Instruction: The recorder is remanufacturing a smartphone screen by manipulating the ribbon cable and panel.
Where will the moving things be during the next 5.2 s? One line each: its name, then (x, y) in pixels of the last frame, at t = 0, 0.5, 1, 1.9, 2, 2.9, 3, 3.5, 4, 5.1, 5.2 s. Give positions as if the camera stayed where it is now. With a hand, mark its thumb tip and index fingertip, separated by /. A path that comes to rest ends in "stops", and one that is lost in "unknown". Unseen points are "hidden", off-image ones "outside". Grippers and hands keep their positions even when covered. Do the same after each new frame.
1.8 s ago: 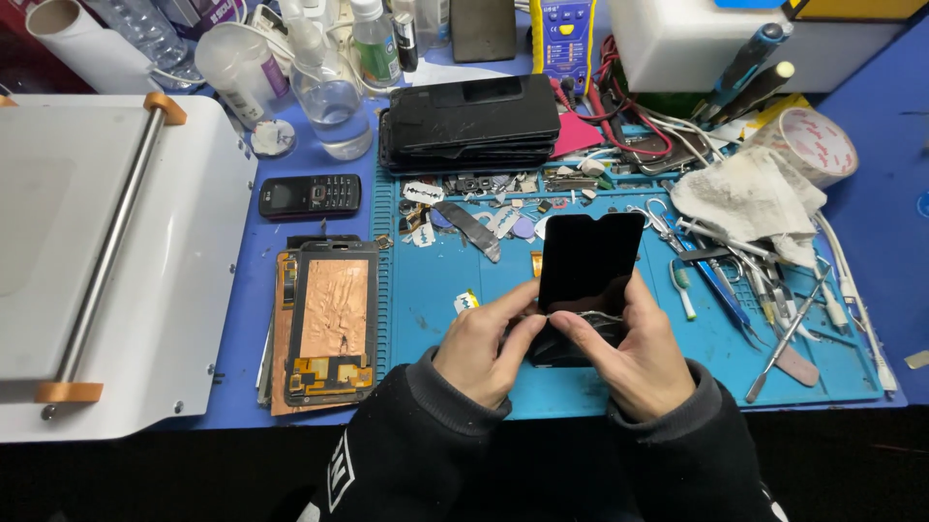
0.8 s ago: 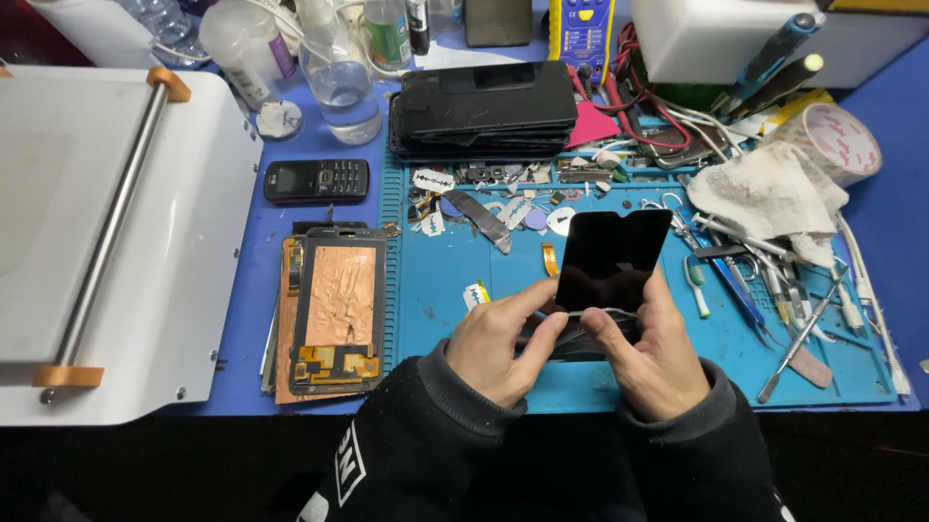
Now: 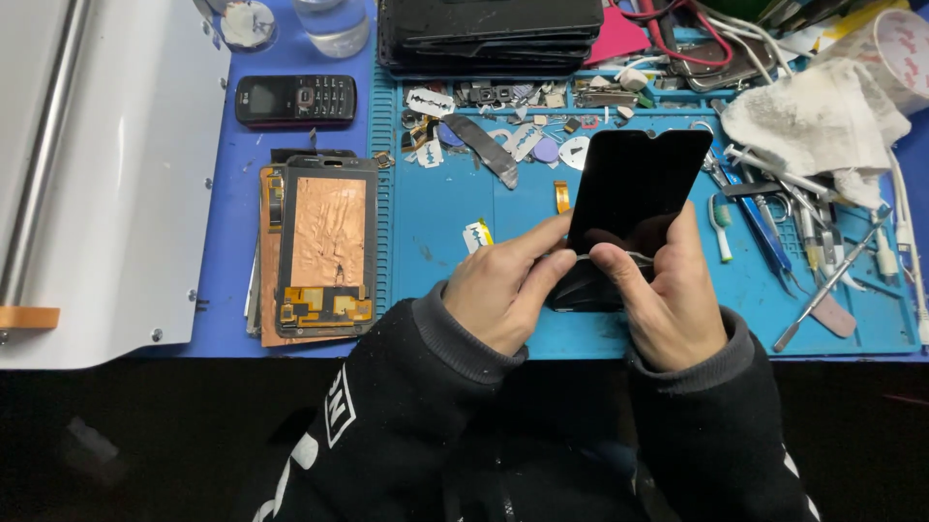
left hand: (558, 259)/(588, 213) (567, 257)/(574, 218) (559, 250)/(577, 225) (545, 249)/(555, 230) (547, 249)/(558, 232) (544, 249)/(558, 227) (545, 249)/(558, 226) (548, 251)/(563, 224) (553, 253)/(562, 214) stops

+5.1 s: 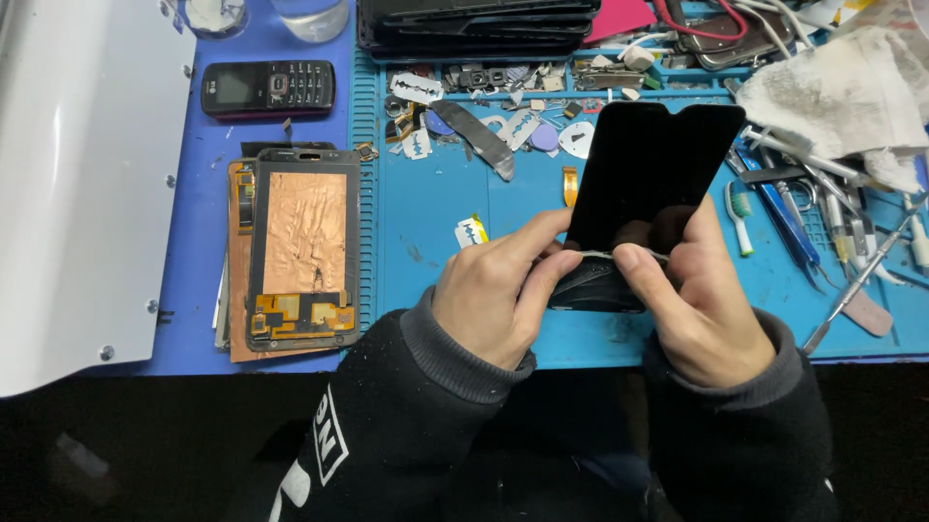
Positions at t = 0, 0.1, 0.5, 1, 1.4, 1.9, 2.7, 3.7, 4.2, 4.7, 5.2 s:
right hand: (625, 263)/(638, 175) (625, 261)/(631, 179) (629, 253)/(627, 179) (676, 232)/(660, 187) (652, 249)/(651, 244) (690, 246)/(657, 238) (693, 242)/(689, 226) (664, 268)/(674, 237) (707, 247)/(699, 223) (668, 264)/(670, 244) (663, 258)/(665, 240)

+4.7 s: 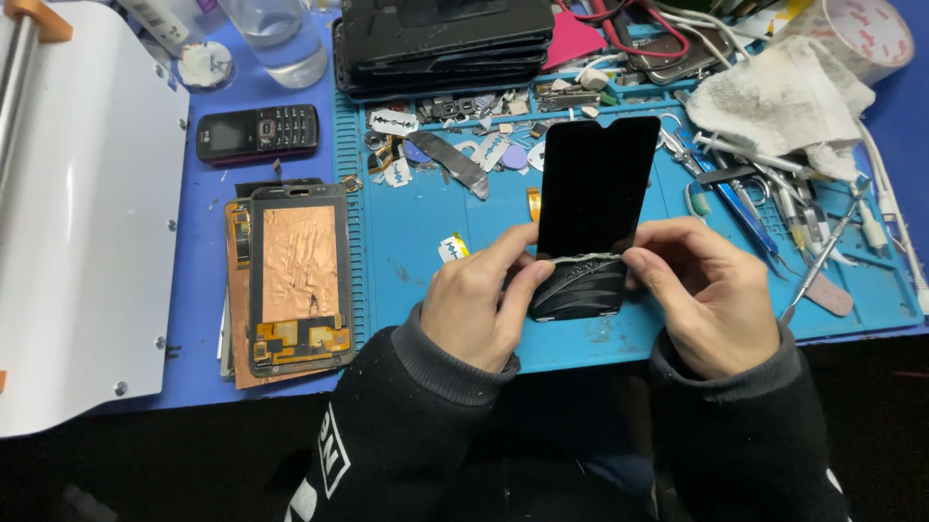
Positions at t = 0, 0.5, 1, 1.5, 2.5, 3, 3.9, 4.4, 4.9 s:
left hand: (540, 269)/(548, 229) (536, 273)/(546, 230) (544, 269)/(545, 219) (529, 257)/(539, 228) (527, 257)/(532, 228) stops
right hand: (632, 266)/(631, 246) (627, 260)/(627, 244) (624, 269)/(626, 252) (649, 247)/(627, 241) (615, 266)/(611, 252) (616, 252)/(614, 260) (595, 269)/(595, 234) (605, 259)/(606, 238) (608, 266)/(602, 229)

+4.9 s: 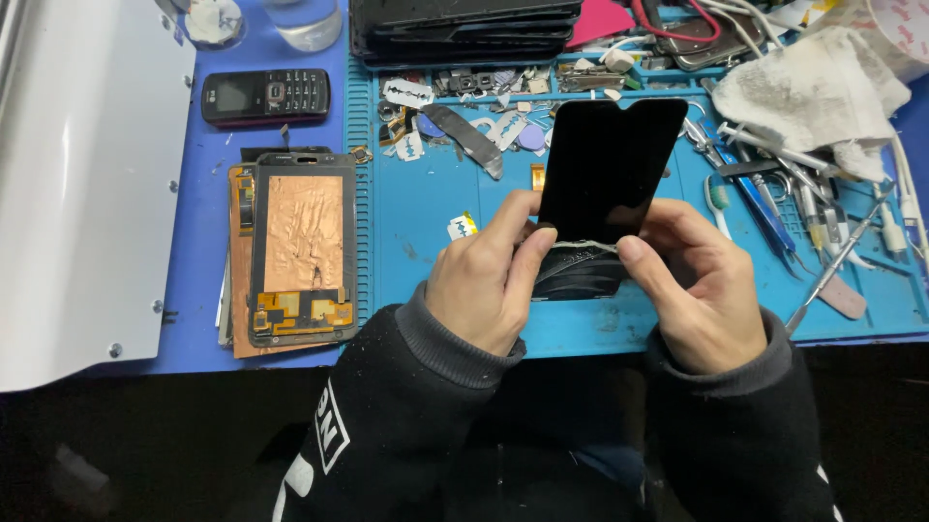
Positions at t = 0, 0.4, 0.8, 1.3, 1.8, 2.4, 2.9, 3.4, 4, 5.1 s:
left hand: (542, 239)/(549, 205) (541, 240)/(550, 206) (537, 240)/(546, 202) (540, 243)/(548, 209) (540, 240)/(546, 207) (542, 241)/(545, 207) (544, 246)/(546, 209) (545, 243)/(550, 207) (543, 244)/(550, 211) (537, 245)/(537, 232)
right hand: (627, 254)/(623, 215) (622, 261)/(622, 213) (620, 254)/(622, 215) (614, 261)/(616, 204) (591, 262)/(599, 204) (589, 262)/(591, 220) (584, 259)/(592, 216) (585, 252)/(592, 220) (614, 247)/(603, 209) (570, 261)/(586, 208)

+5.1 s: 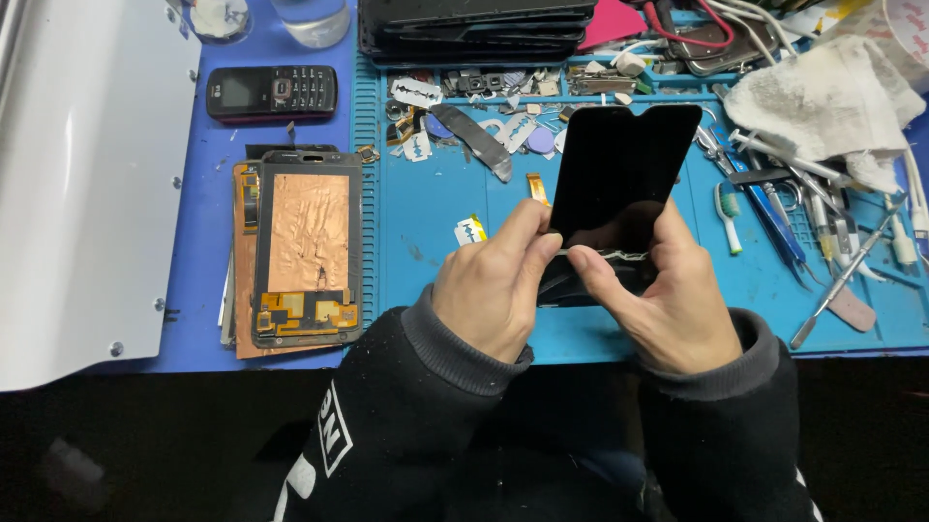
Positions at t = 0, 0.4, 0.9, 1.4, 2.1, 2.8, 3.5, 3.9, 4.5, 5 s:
left hand: (546, 244)/(547, 231) (545, 244)/(548, 231) (542, 239)/(554, 230) (554, 254)/(560, 228) (562, 256)/(565, 218) (548, 247)/(561, 217) (556, 256)/(565, 217) (558, 255)/(569, 216) (553, 260)/(567, 218) (555, 260)/(562, 228)
right hand: (578, 262)/(595, 209) (587, 261)/(600, 212) (575, 295)/(605, 200) stops

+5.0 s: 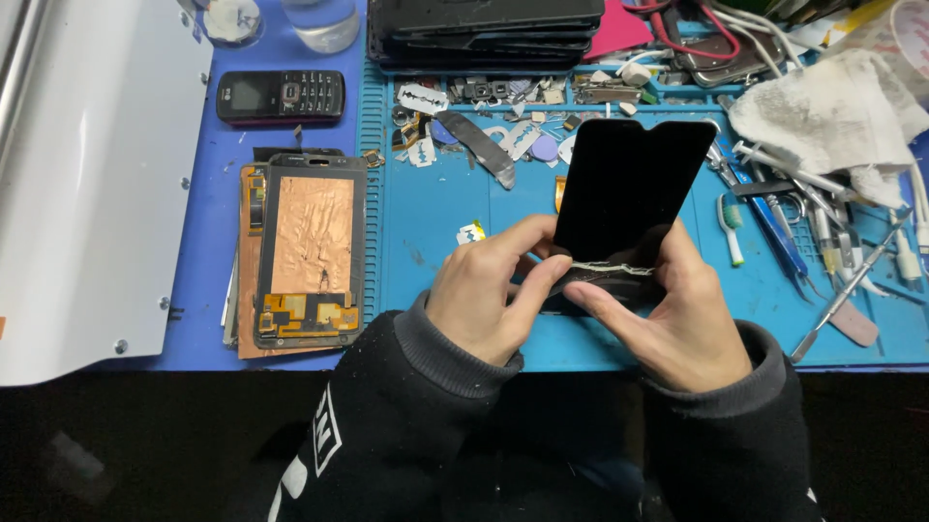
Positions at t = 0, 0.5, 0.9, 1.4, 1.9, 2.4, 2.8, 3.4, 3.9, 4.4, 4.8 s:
right hand: (575, 300)/(602, 220) (579, 302)/(607, 220) (581, 299)/(613, 216) (582, 269)/(610, 213) (613, 261)/(616, 198) (587, 285)/(616, 208) (583, 278)/(612, 209) (567, 289)/(616, 204) (560, 295)/(622, 205) (597, 282)/(619, 214) (569, 291)/(623, 206)

